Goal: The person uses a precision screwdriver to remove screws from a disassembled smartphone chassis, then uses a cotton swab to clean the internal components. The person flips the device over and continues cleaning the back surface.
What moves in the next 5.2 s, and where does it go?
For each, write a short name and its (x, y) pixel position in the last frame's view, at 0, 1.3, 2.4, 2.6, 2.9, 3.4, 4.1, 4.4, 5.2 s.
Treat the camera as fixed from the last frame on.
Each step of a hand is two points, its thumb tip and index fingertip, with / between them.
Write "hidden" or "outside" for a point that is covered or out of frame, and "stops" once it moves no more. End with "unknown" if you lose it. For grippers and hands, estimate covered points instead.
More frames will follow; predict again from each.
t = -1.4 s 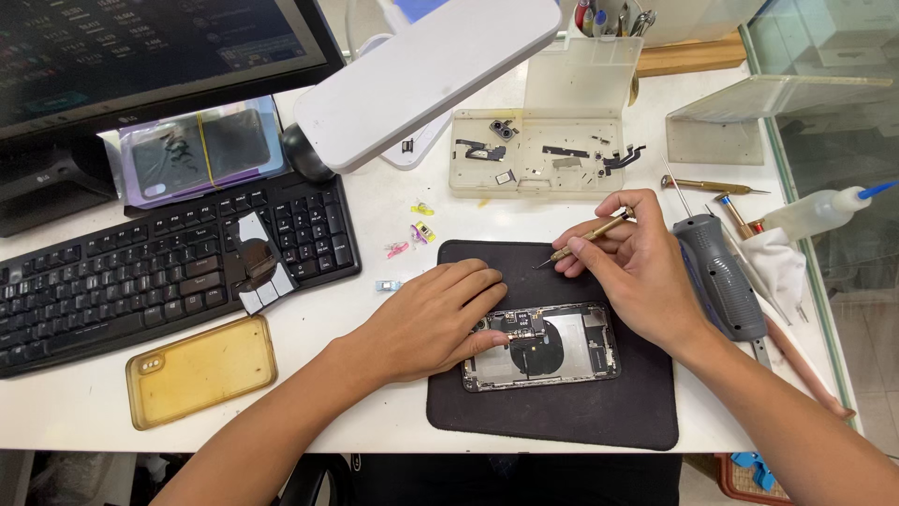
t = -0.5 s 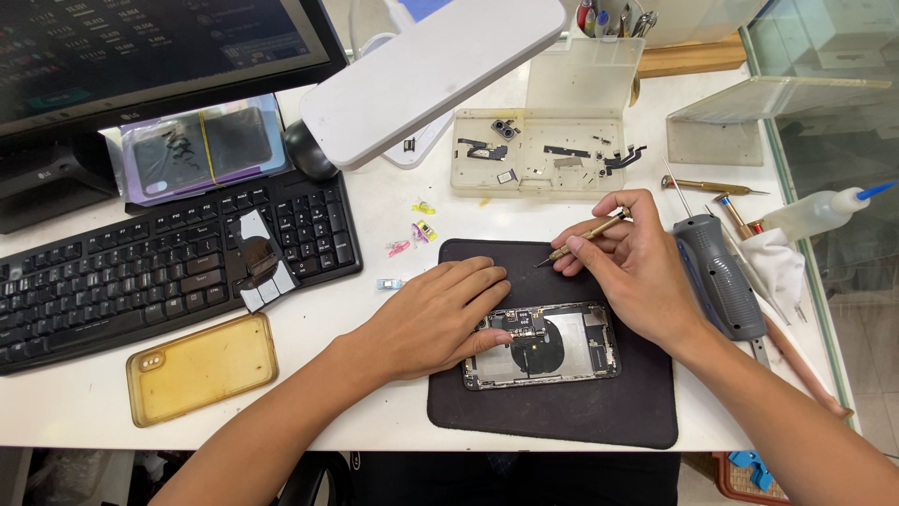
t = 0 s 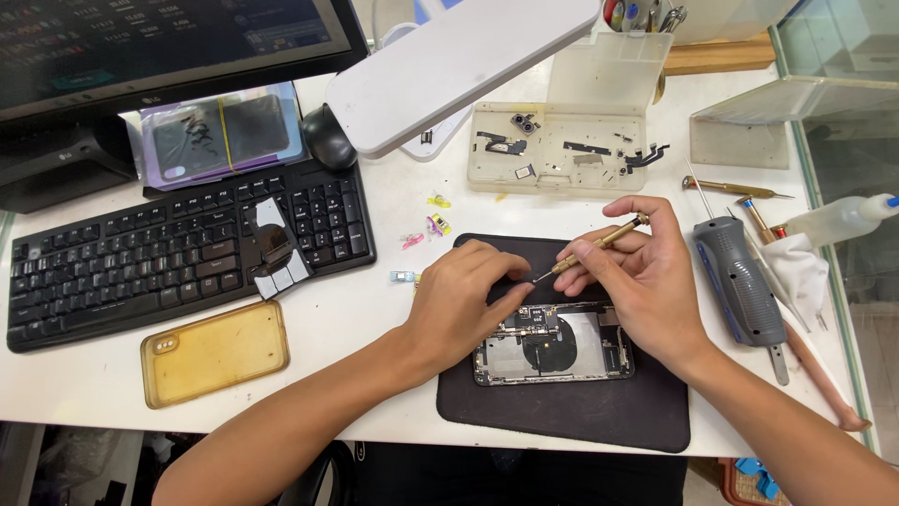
gold precision screwdriver: (590, 249) (591, 255) (589, 276) (587, 276) (590, 273) (591, 259) stops
left hand: (527, 289)/(521, 272) (535, 310)/(529, 279) (519, 353)/(532, 301) (520, 354)/(530, 303) (518, 354)/(530, 303) (519, 351)/(524, 306) (519, 351)/(524, 306) (518, 352)/(523, 307) (530, 306)/(524, 298)
right hand: (585, 247)/(607, 215) (581, 257)/(606, 220) (569, 293)/(585, 239) (565, 294)/(581, 240) (574, 280)/(592, 224) (582, 255)/(590, 216) (581, 258)/(588, 218) (583, 256)/(592, 217) (587, 254)/(596, 209)

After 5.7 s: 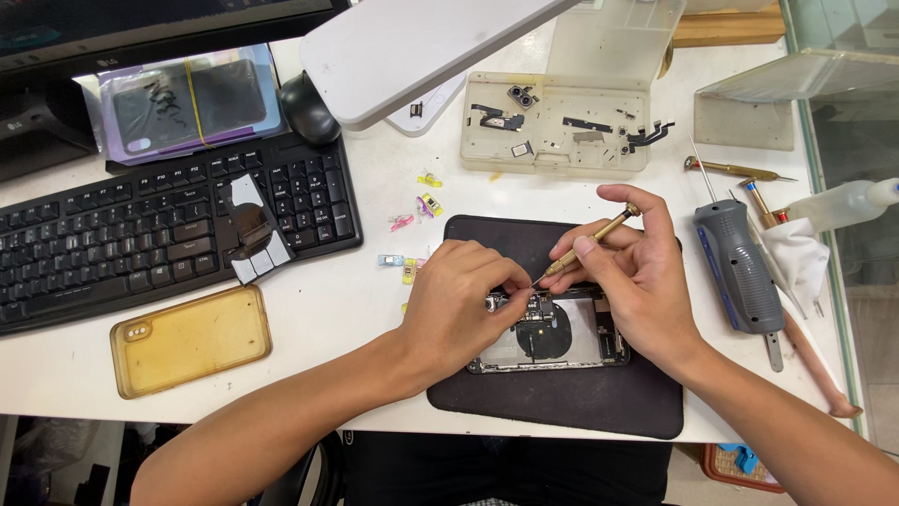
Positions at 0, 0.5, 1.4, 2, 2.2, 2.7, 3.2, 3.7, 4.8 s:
gold precision screwdriver: (587, 246) (589, 244) (587, 248) (585, 250) (598, 258) (591, 271) (588, 270) (585, 275) (573, 290)
left hand: (529, 293)/(522, 289) (531, 289)/(523, 286) (528, 290)/(522, 291) (535, 300)/(525, 285) (535, 340)/(531, 273) (524, 392)/(535, 291) (525, 388)/(535, 295) (523, 389)/(534, 296) (526, 385)/(547, 307)
right hand: (584, 242)/(597, 192) (579, 247)/(602, 193) (579, 250)/(600, 197) (580, 252)/(599, 199) (589, 258)/(619, 202) (570, 279)/(597, 232) (569, 276)/(596, 232) (567, 283)/(591, 237) (564, 302)/(577, 264)

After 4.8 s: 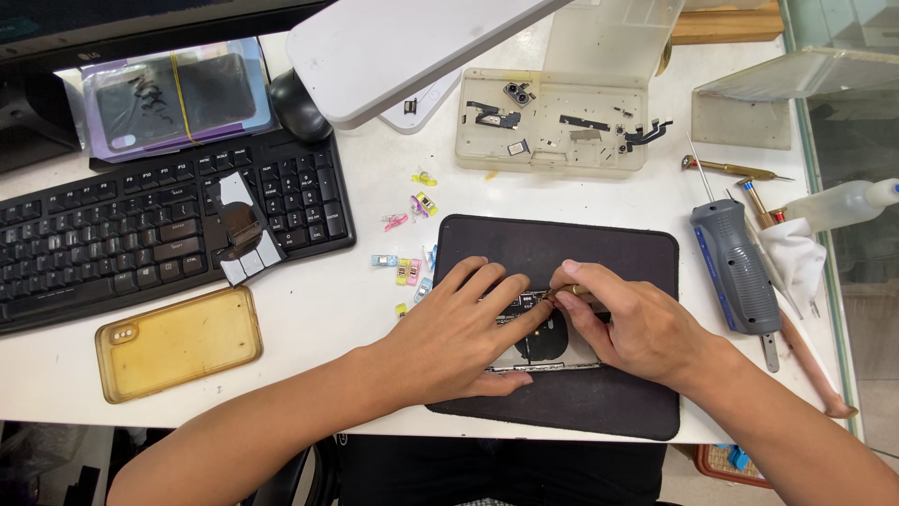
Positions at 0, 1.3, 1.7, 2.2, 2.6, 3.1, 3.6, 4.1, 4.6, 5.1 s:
gold precision screwdriver: (572, 290) (581, 281) (578, 284) (579, 283) (587, 272) (583, 272) (576, 285) (559, 296) (571, 286) (564, 277)
right hand: (562, 301)/(576, 263) (575, 298)/(585, 247) (571, 301)/(583, 250) (572, 300)/(583, 250) (579, 283)/(593, 233) (575, 282)/(592, 232) (569, 299)/(577, 250) (565, 309)/(561, 273) (565, 299)/(564, 260) (552, 288)/(560, 240)

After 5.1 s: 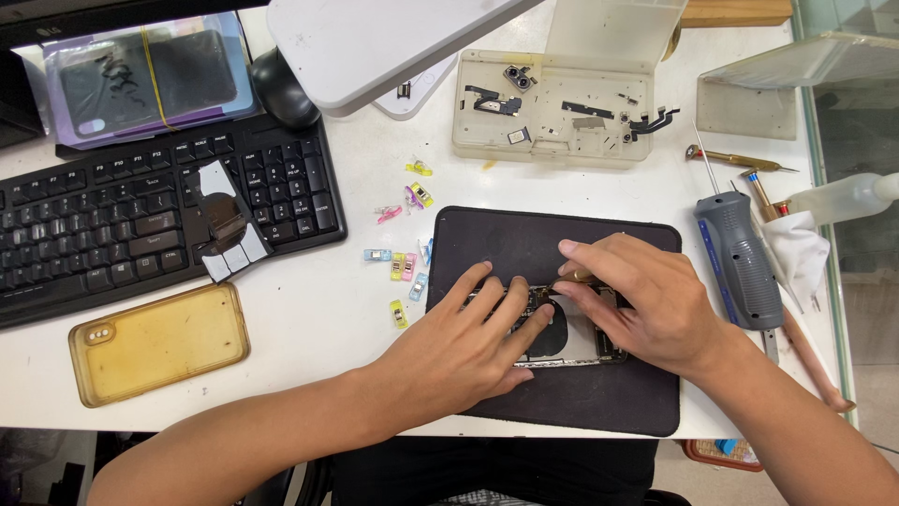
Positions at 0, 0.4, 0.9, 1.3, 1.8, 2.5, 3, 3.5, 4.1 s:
gold precision screwdriver: (569, 278) (558, 288) (561, 289) (575, 289) (681, 213) (693, 190) (757, 119) (675, 101) (625, 106)
left hand: (529, 379)/(543, 310) (527, 377)/(542, 309) (529, 378)/(544, 309) (530, 386)/(552, 311) (498, 380)/(503, 285) (500, 383)/(501, 298) (499, 389)/(507, 289) (505, 398)/(506, 283) (510, 374)/(505, 280)
right hand: (554, 289)/(566, 240) (573, 292)/(560, 264) (559, 289)/(557, 255) (551, 303)/(551, 267) (666, 216)/(729, 161) (681, 187)/(741, 128) (730, 115)/(842, 53) (663, 100)/(723, 45) (630, 106)/(640, 71)

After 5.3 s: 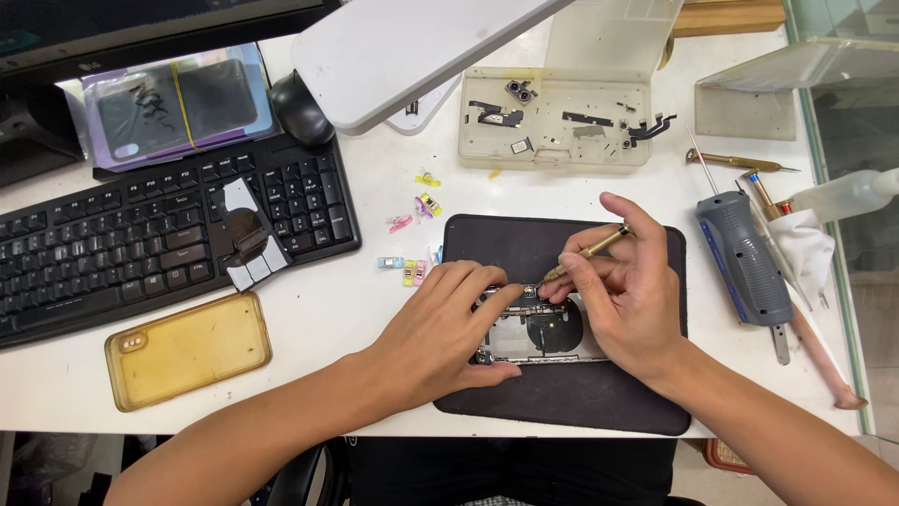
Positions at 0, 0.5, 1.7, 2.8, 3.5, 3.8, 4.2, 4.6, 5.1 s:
gold precision screwdriver: (582, 254) (576, 254) (571, 273) (555, 291) (529, 293) (527, 291) hidden hidden hidden
right hand: (572, 263)/(606, 198) (567, 259)/(597, 195) (561, 275)/(588, 226) (543, 296)/(559, 262) (540, 301)/(518, 277) (537, 311)/(520, 278) (525, 296)/(504, 262) (528, 297)/(495, 272) (528, 295)/(518, 270)

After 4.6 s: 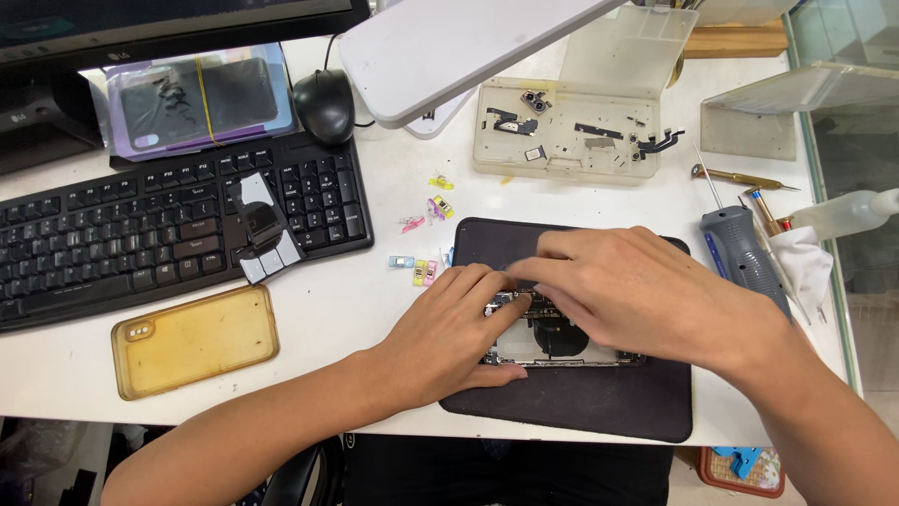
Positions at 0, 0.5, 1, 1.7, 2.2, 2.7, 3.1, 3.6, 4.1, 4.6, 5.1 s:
gold precision screwdriver: hidden hidden hidden (654, 113) (627, 113) (636, 115) (587, 243) (576, 253) (574, 254) (587, 279) (556, 281)
left hand: (518, 380)/(523, 300) (519, 381)/(526, 301) (515, 379)/(516, 283) (516, 381)/(517, 278) (515, 389)/(517, 280) (523, 377)/(512, 281) (506, 296)/(490, 265) (507, 296)/(501, 287) (506, 299)/(500, 293) (526, 372)/(504, 266) (515, 388)/(513, 280)
right hand: (544, 295)/(511, 270) (542, 294)/(532, 270) (549, 294)/(524, 247) (662, 112)/(677, 80) (640, 105)/(641, 83) (647, 107)/(651, 82) (593, 240)/(613, 184) (577, 257)/(588, 204) (571, 259)/(580, 207) (574, 280)/(615, 229) (544, 290)/(558, 244)

